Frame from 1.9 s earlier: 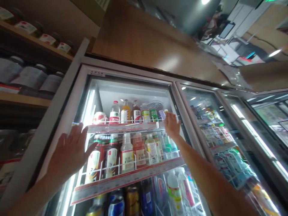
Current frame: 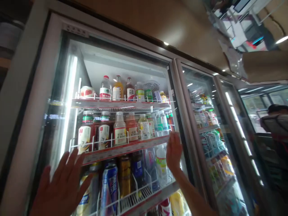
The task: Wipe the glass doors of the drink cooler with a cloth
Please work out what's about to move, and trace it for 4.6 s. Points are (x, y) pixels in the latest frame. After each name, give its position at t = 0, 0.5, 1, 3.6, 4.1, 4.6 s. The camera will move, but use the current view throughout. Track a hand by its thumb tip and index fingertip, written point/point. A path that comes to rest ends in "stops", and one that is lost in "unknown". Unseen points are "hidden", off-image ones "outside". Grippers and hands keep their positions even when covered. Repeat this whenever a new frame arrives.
small pale wiping cloth: (173, 134) (181, 142) (176, 158) (173, 143) (170, 129) (147, 132)
left hand: (87, 174)/(83, 154) (87, 183)/(82, 163) outside/(90, 193) (98, 212)/(97, 195) (109, 170)/(106, 155) (109, 170)/(107, 155)
right hand: (167, 146)/(167, 134) (175, 153)/(177, 141) (169, 168)/(171, 155) (166, 156)/(168, 144) (167, 141)/(167, 131) (152, 144)/(148, 133)

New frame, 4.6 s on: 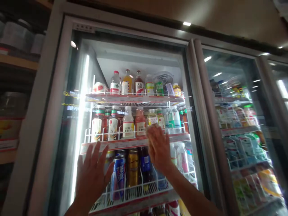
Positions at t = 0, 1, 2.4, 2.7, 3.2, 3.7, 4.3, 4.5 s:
small pale wiping cloth: (152, 128) (119, 115) (187, 90) (126, 97) (81, 108) (74, 159) (140, 120) (145, 129)
left hand: (112, 162)/(109, 148) (93, 146)/(88, 130) (98, 110)/(91, 98) (96, 109)/(90, 97) (60, 114)/(55, 100) (50, 131)/(48, 113) (102, 147)/(96, 131) (101, 147)/(95, 131)
right hand: (157, 142)/(153, 130) (128, 126)/(123, 115) (183, 93)/(184, 86) (135, 106)/(129, 96) (88, 113)/(80, 103) (87, 165)/(70, 158) (144, 137)/(138, 126) (151, 144)/(141, 134)

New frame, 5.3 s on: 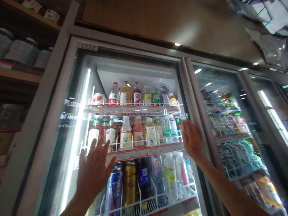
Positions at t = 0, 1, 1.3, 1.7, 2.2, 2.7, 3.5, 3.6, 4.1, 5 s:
small pale wiping cloth: (184, 124) (142, 147) (178, 141) (188, 142) (152, 146) (137, 148) (148, 125) (174, 114) (171, 101) (95, 155)
left hand: (113, 158)/(109, 141) (111, 168)/(107, 152) (112, 168)/(107, 152) (112, 168)/(108, 151) (111, 168)/(108, 152) (110, 169)/(107, 152) (96, 158)/(91, 141) (96, 154)/(92, 137) (97, 136)/(92, 123) (53, 167)/(48, 146)
right hand: (181, 136)/(181, 125) (149, 159)/(144, 146) (174, 154)/(176, 141) (184, 153)/(187, 141) (155, 159)/(151, 146) (145, 158)/(137, 147) (155, 138)/(149, 127) (170, 123)/(170, 112) (165, 110)/(167, 101) (102, 172)/(90, 160)

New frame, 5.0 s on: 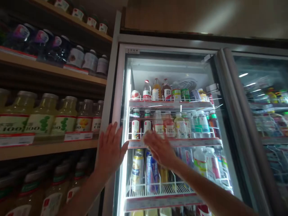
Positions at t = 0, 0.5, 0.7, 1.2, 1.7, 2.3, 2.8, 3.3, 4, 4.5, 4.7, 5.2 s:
small pale wiping cloth: (145, 137) (188, 126) (174, 171) (201, 174) (239, 169) (180, 135) (168, 148) (136, 186) (239, 174) (231, 146) (189, 150) (218, 132)
left hand: (126, 141)/(123, 126) (155, 155)/(153, 141) (164, 163)/(161, 147) (163, 166)/(163, 152) (163, 168)/(163, 154) (144, 177)/(146, 164) (137, 204)/(141, 186) outside/(125, 204) (151, 199)/(154, 183) (153, 167)/(155, 154) (153, 168)/(156, 155) (154, 140)/(152, 127)
right hand: (151, 151)/(144, 141) (186, 142)/(184, 131) (183, 181)/(171, 172) (209, 183)/(199, 173) (235, 181)/(240, 168) (180, 158)/(175, 145) (172, 173)/(164, 161) (146, 206)/(134, 196) (228, 190)/(231, 176) (220, 158)/(223, 146) (202, 159)/(197, 148) (212, 144)/(211, 132)

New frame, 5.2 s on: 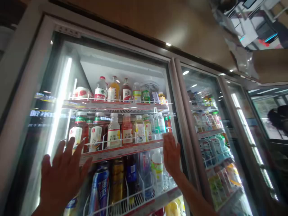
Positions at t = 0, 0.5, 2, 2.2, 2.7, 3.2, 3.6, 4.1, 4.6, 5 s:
small pale wiping cloth: (167, 136) (169, 122) (139, 117) (158, 108) (140, 107) (109, 113) (67, 119) (120, 86) (151, 89) (144, 90)
left hand: (91, 156)/(84, 140) (88, 158)/(82, 142) (79, 139)/(73, 122) (78, 139)/(72, 123) (78, 139)/(73, 123) (78, 139)/(73, 124) (20, 135)/(19, 118) (60, 109)/(57, 95) (81, 104)/(73, 91) (82, 105)/(74, 91)
right hand: (162, 148)/(162, 136) (160, 133)/(162, 121) (145, 125)/(141, 116) (152, 119)/(151, 110) (141, 120)/(139, 110) (120, 122)/(114, 112) (76, 133)/(68, 120) (114, 99)/(113, 89) (149, 98)/(147, 91) (143, 99)/(141, 91)

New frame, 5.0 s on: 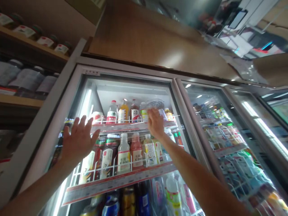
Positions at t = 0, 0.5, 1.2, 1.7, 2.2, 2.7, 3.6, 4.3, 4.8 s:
small pale wiping cloth: (151, 110) (119, 119) (131, 121) hidden hidden hidden hidden hidden hidden
left hand: (99, 130)/(93, 118) (96, 130)/(92, 118) (142, 133)/(139, 124) (167, 138)/(162, 127) (155, 132)/(153, 123) (151, 139)/(150, 127) (117, 160)/(116, 143) (176, 143)/(176, 134) (209, 188)/(210, 177)
right hand: (151, 119)/(148, 111) (125, 130)/(121, 120) (173, 139)/(174, 128) (183, 141)/(185, 130) (180, 144)/(182, 133) (169, 141)/(172, 129) (168, 145)/(171, 134) (184, 138)/(184, 125) (210, 150)/(208, 136)

